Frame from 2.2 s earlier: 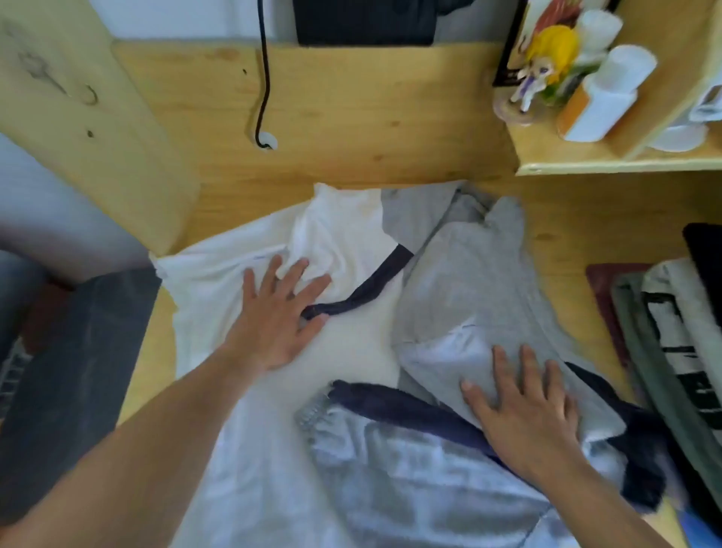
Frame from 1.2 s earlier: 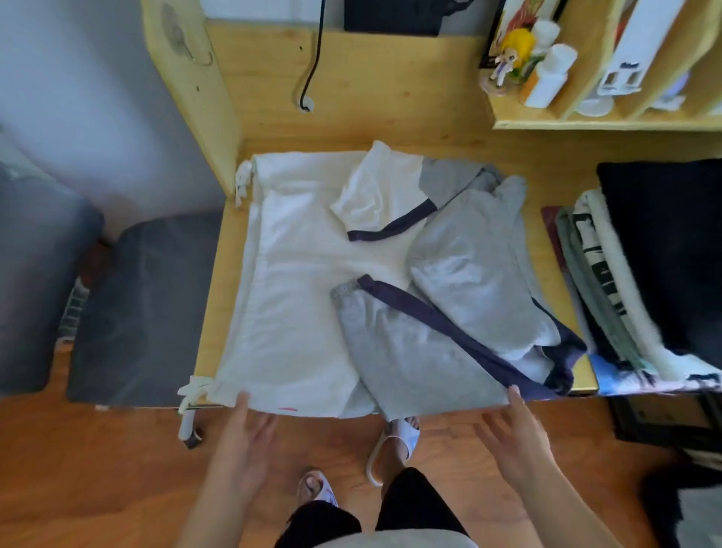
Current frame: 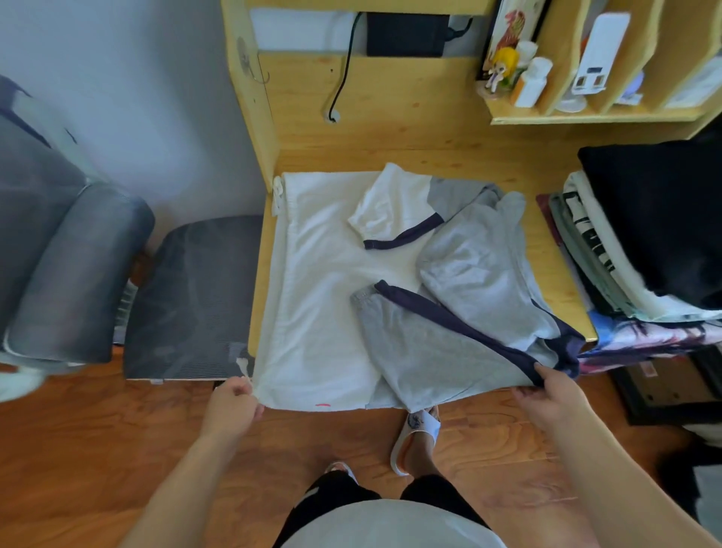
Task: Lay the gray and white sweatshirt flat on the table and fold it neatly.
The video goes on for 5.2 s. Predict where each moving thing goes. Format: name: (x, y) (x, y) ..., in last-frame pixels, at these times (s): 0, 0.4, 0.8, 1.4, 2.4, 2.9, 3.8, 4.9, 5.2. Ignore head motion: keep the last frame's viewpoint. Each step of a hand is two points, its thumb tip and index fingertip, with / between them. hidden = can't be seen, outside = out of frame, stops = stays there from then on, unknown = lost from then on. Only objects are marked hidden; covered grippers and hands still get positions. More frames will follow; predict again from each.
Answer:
gray and white sweatshirt: (400, 292) (399, 292) (397, 305) (407, 218) (398, 251) (414, 226) (398, 253) stops
left hand: (246, 409)/(253, 394) (264, 390)/(255, 354) (238, 371)/(228, 350) (287, 165)/(272, 162) (407, 196)/(400, 183) (411, 188)/(415, 191) (430, 255)/(423, 243) (323, 243)/(311, 227) (291, 283)/(266, 274)
right hand: (531, 365)/(527, 361) (537, 367)/(533, 366) (565, 367)/(568, 358) (500, 168)/(495, 175) (521, 214)/(526, 222) (550, 218)/(546, 221) (482, 234)/(492, 223) (385, 237)/(395, 219) (386, 246)/(394, 223)

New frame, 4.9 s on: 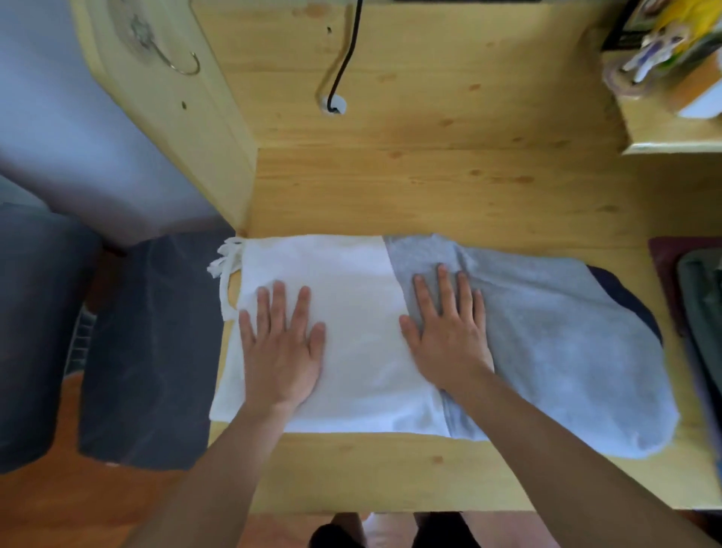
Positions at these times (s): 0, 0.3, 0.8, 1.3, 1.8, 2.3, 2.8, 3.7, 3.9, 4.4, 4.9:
gray and white sweatshirt: (434, 342) (437, 356) (429, 372) (502, 426) (498, 373) (491, 376) (510, 375) (501, 376) (499, 375) (526, 389) (494, 380)
left hand: (316, 324)/(300, 292) (266, 391)/(232, 372) (246, 382)/(256, 379) (465, 346)/(436, 269) (458, 474)/(463, 400) (418, 439)/(366, 388) (407, 459)/(400, 391) (435, 442)/(400, 377) (436, 447)/(393, 375) (416, 463)/(439, 383) (490, 466)/(504, 432)
right hand: (410, 318)/(426, 280) (411, 338)/(424, 294) (416, 388)/(436, 344) (550, 330)/(523, 319) (566, 377)/(555, 355) (549, 357)/(562, 347) (612, 360)/(611, 347) (562, 405)/(562, 398) (545, 411)/(551, 410) (596, 428)/(620, 427) (569, 367)/(581, 327)

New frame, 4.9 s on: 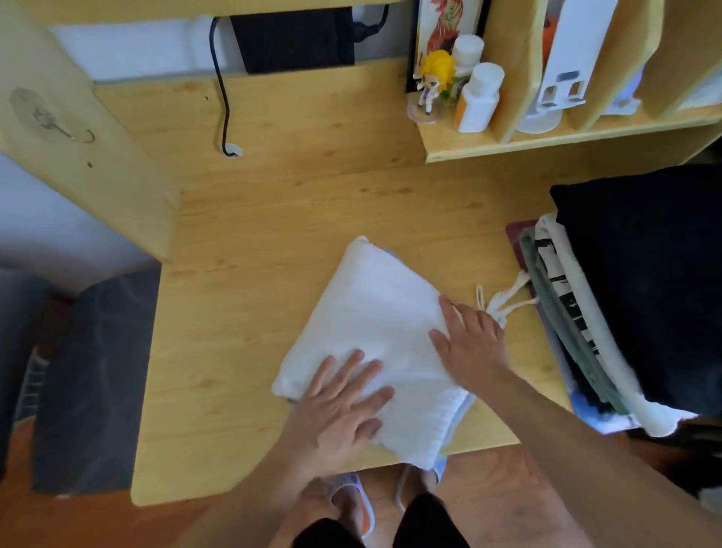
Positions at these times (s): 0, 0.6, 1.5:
gray and white sweatshirt: (378, 353) (370, 359) outside
left hand: (374, 422)/(386, 393) (342, 392)/(322, 395) outside
right hand: (438, 332)/(449, 300) (421, 388)/(438, 395) outside

